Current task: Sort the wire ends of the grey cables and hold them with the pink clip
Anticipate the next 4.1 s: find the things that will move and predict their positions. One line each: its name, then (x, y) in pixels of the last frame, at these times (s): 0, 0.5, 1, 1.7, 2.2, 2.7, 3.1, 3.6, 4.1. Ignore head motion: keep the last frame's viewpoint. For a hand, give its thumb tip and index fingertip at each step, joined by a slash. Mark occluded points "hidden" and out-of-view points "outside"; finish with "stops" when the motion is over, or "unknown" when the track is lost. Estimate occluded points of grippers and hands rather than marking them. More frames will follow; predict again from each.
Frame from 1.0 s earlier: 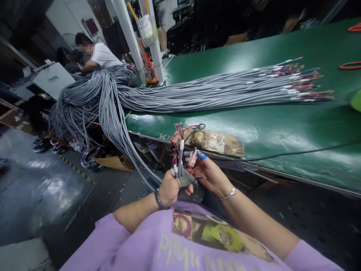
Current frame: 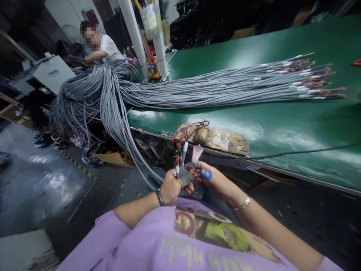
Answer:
left hand: (199, 174)/(192, 182) (202, 175)/(192, 181) (193, 169)/(188, 177) (201, 166)/(195, 173) (200, 168)/(193, 176) (197, 165)/(195, 173) (199, 166)/(195, 173) (197, 169)/(193, 176) (195, 162)/(192, 170)
right hand: (198, 170)/(190, 171) (190, 170)/(196, 175) (205, 156)/(200, 168) (200, 147)/(184, 152) (204, 146)/(191, 154) (198, 149)/(187, 154) (199, 149)/(185, 154) (202, 146)/(194, 153) (200, 149)/(189, 157)

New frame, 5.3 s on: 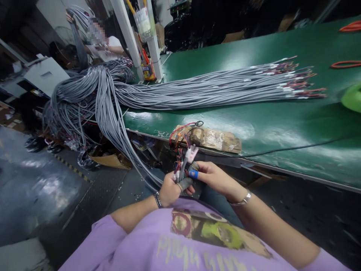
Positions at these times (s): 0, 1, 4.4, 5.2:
bunch of grey cables with coloured wire ends: (182, 170) (174, 167) (178, 160) (176, 165)
left hand: (197, 179)/(191, 185) (189, 172)/(185, 179) (194, 166)/(190, 173) (191, 170)/(187, 178)
right hand: (186, 175)/(189, 179) (185, 169)/(189, 174) (197, 146)/(187, 154) (187, 169)/(193, 174)

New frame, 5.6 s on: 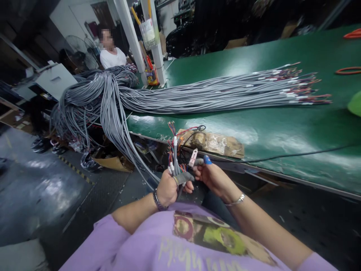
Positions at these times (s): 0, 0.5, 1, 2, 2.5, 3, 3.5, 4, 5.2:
left hand: (192, 171)/(189, 178) (196, 170)/(193, 176) (197, 172)/(192, 179) (191, 170)/(188, 177) (195, 168)/(191, 176) (196, 169)/(191, 178) (193, 173)/(188, 180) (189, 166)/(182, 170) (188, 169)/(179, 173)
right hand: (202, 156)/(193, 166) (200, 150)/(186, 162) (205, 152)/(187, 163) (203, 155)/(195, 166) unknown

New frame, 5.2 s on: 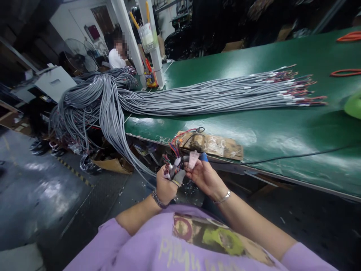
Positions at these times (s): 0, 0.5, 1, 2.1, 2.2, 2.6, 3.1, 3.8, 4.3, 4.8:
bunch of grey cables with coloured wire ends: (172, 170) (176, 169) (181, 168) (168, 166) (170, 168) (194, 195) (160, 182) (179, 181) (188, 187) (181, 186)
left hand: (188, 172)/(179, 175) (190, 168)/(181, 170) (193, 171)/(182, 175) (181, 169)/(185, 177) (184, 170)/(187, 179) (206, 212)/(201, 208) (172, 179)/(183, 182) (193, 189)/(190, 187) (200, 200)/(193, 196) (195, 194)/(187, 194)
right hand: (199, 151)/(188, 158) (196, 153)/(187, 159) (191, 154)/(189, 157) (202, 170)/(195, 172) (204, 173)/(197, 173) (200, 198)/(194, 195) (195, 201)/(198, 205) (187, 200)/(190, 199) (190, 190)/(191, 189) (187, 190)/(192, 192)

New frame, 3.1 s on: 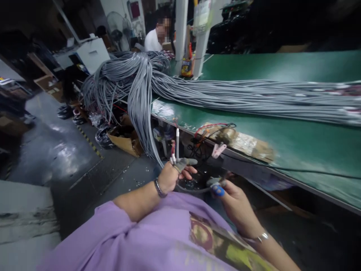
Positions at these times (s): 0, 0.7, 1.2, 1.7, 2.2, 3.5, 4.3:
bunch of grey cables with coloured wire ends: (177, 161) (194, 166) (200, 175) (197, 169) (196, 163) stops
left hand: (192, 160)/(198, 168) (210, 173)/(203, 174) (211, 188)/(202, 184) (211, 178)/(200, 179) (208, 171)/(199, 178) (209, 174)/(196, 179) (207, 174)/(194, 178)
right hand: (211, 184)/(209, 190) (199, 183)/(199, 186) (203, 177)/(202, 178) (204, 173)/(205, 178) (209, 171)/(210, 179) (203, 171)/(204, 174) (203, 175)/(204, 179)

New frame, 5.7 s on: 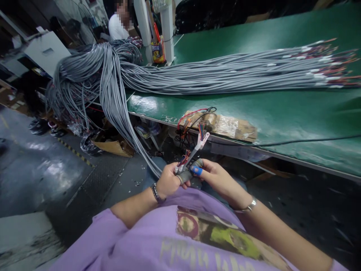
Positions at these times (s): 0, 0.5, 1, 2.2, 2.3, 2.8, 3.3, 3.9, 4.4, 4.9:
bunch of grey cables with coloured wire ends: (185, 165) (183, 164) (184, 165) (183, 150) (186, 148) (188, 148) (186, 152) (187, 148) (186, 153) (187, 155)
left hand: (198, 174)/(187, 175) (196, 171)/(186, 175) (199, 175)/(188, 179) (198, 161)/(190, 165) (200, 157)/(193, 162) (202, 155)/(197, 158) (203, 158)/(193, 165) (204, 152)/(195, 159) (202, 157)/(192, 165) (202, 161)/(192, 167)
right hand: (190, 168)/(193, 172) (192, 170)/(195, 174) (194, 167)/(195, 161) (204, 136)/(196, 145) (203, 134)/(195, 142) (202, 135)/(196, 144) (203, 135)/(196, 143) (203, 132)/(194, 142) (210, 137)/(195, 146) (198, 158)/(199, 162)

